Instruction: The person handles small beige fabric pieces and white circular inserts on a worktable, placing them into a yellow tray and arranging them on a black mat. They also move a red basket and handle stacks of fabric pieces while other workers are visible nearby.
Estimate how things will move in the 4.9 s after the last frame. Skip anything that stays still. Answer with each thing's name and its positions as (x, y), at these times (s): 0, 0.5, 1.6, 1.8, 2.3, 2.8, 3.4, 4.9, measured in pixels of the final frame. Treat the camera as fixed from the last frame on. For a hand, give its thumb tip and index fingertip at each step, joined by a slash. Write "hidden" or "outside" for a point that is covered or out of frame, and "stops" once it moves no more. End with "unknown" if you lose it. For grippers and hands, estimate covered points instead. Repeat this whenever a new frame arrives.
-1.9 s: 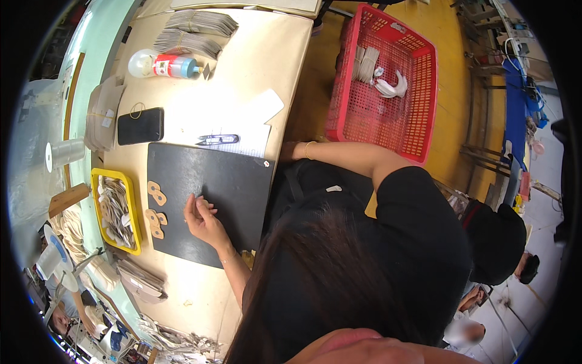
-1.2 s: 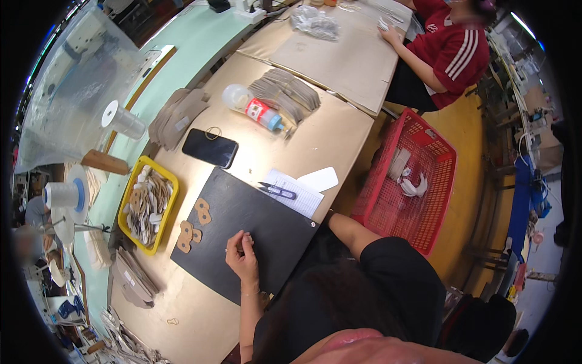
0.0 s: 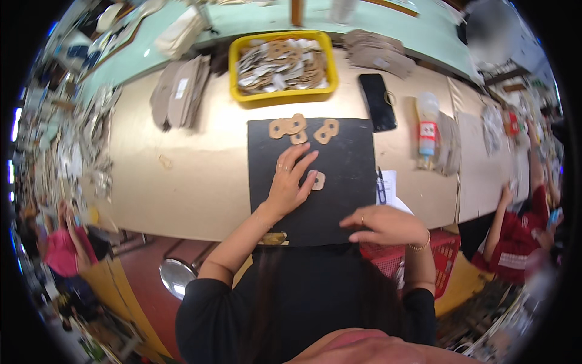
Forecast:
left hand: (312, 173)/(314, 152) (276, 88)/(261, 51) (261, 45)/(269, 37) (273, 56)/(278, 43) (269, 86)/(275, 58) (265, 55)/(274, 35) (271, 74)/(271, 45) (267, 49)/(258, 44)
right hand: (350, 239)/(341, 223) (301, 85)/(295, 64) (299, 33)/(298, 32) (300, 49)/(292, 35) (304, 78)/(286, 55) (308, 46)/(294, 30) (305, 64)/(290, 50) (333, 172)/(331, 165)

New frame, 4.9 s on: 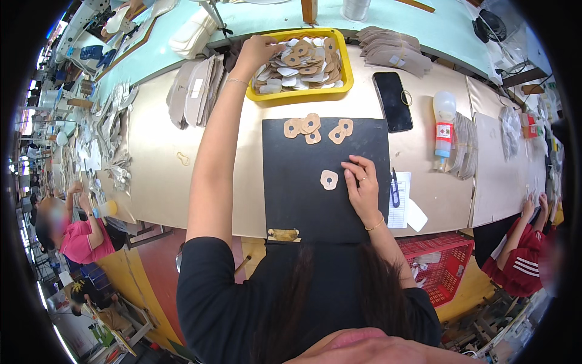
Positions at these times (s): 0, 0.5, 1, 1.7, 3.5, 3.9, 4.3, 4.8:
left hand: (281, 47)/(273, 42) (278, 53)/(275, 48) (266, 30)/(269, 25) (286, 44)/(291, 39) (248, 50)/(247, 45) (264, 50)/(266, 48) (265, 52)/(262, 51) (248, 38)/(249, 38)

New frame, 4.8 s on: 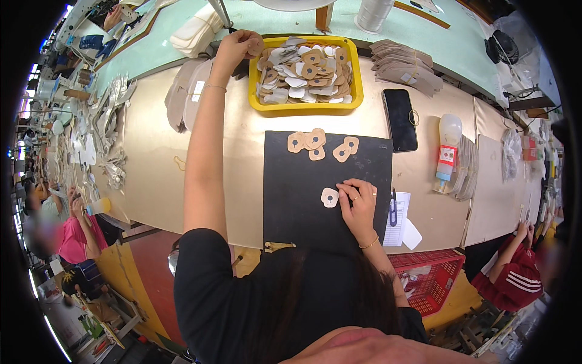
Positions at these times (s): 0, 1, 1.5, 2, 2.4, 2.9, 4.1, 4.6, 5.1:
small stack of beige fabric pieces: (254, 45) (267, 51) (290, 56) (314, 63) (290, 131) (279, 161) (299, 170) (301, 150) (281, 188)
left hand: (256, 40)/(256, 39) (280, 49)/(281, 47) (310, 73)/(306, 68) (328, 66)/(320, 63) (298, 114)/(298, 111) (278, 144)/(288, 138) (299, 148)/(309, 151) (285, 126)/(315, 123) (272, 165)/(289, 165)
right hand: (342, 191)/(341, 186) (342, 191)/(341, 186) (341, 192)/(340, 186) (345, 192)/(345, 185) (343, 90)/(338, 78) (335, 83)/(324, 70) (343, 74)/(345, 66) (313, 167)/(309, 154) (335, 200)/(338, 181)

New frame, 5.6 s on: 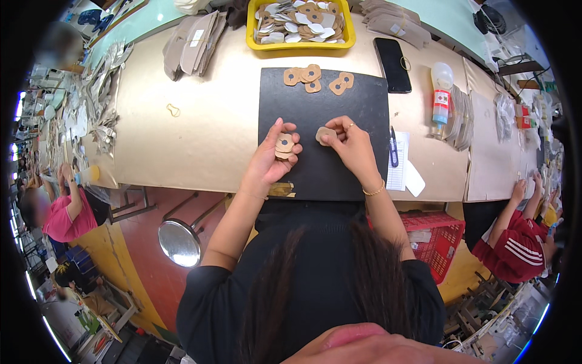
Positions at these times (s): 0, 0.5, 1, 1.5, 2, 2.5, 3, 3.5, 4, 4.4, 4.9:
small stack of beige fabric pieces: (284, 146) (306, 155) (319, 146) (321, 138) (316, 137) (314, 134) (318, 136) (320, 138) (320, 146) (323, 140) (320, 134)
left hand: (276, 119)/(288, 132) (310, 128)/(322, 136) (320, 125)/(324, 137) (319, 125)/(329, 124) (310, 126)/(325, 121) (308, 123)/(323, 119) (309, 123)/(324, 120) (316, 133)/(328, 121) (323, 140)/(329, 134) (329, 132)/(328, 130) (327, 129)/(328, 122)
right hand: (324, 138)/(328, 129) (322, 171)/(324, 147) (464, 273)/(474, 275) (483, 271)/(486, 277) (487, 259)/(496, 262) (498, 245)/(503, 254) (524, 242)/(510, 270) (378, 183)/(396, 180) (384, 162)/(395, 138) (384, 164)/(394, 140) (425, 161)/(439, 143)

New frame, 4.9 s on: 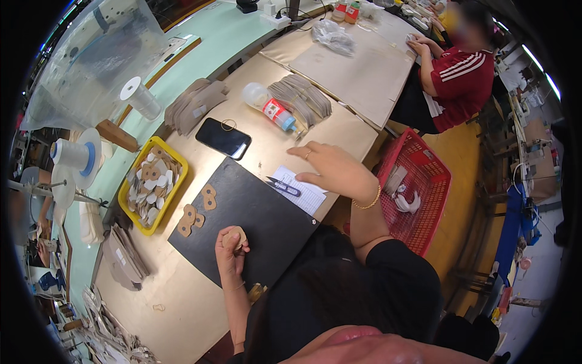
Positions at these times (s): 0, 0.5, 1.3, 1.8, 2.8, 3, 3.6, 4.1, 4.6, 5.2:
glue bottle with red label: (272, 109) (272, 109) (270, 110) (267, 112) (272, 153) (284, 154) (272, 170) (293, 152) (334, 142) (348, 145)
small stack of beige fabric pieces: (237, 239) (236, 235) (238, 234) (239, 235) (262, 214) (265, 211) (270, 216) (274, 194) (266, 165) (257, 181)
left hand: (236, 233)/(233, 226) (237, 232)/(234, 224) (238, 231)/(236, 227) (240, 232)/(239, 229) (261, 209)/(260, 199) (265, 208)/(264, 197) (270, 206)/(271, 198) (280, 191)/(274, 176) (265, 164)/(263, 155) (258, 177)/(255, 169)
right hand: (299, 178)/(293, 152) (309, 148)/(304, 121) (276, 118)/(281, 106) (268, 127)/(282, 120) (276, 194)/(267, 159) (278, 201)/(271, 169) (275, 205)/(271, 170) (291, 166)/(302, 136) (315, 164)/(327, 132) (320, 169)/(329, 146)

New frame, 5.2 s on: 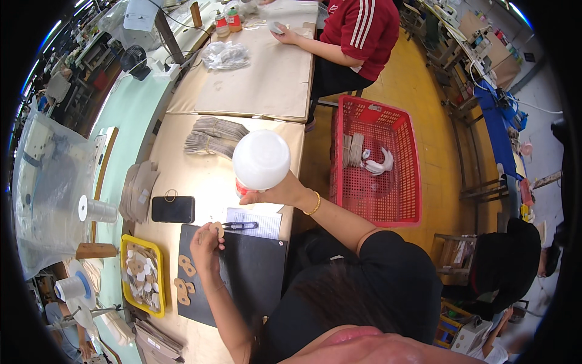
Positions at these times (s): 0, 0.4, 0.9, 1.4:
glue bottle with red label: (256, 171) (250, 178) (239, 179) (217, 186)
small stack of beige fabric pieces: (216, 232) (215, 248) (220, 247) (222, 247)
left hand: (214, 229)/(210, 222) (216, 244)/(212, 240) (219, 247)/(216, 242) (219, 249)/(219, 244)
right hand: (241, 209)/(244, 179) (238, 219)/(234, 168) (234, 223)/(226, 163) (211, 217)/(200, 173)

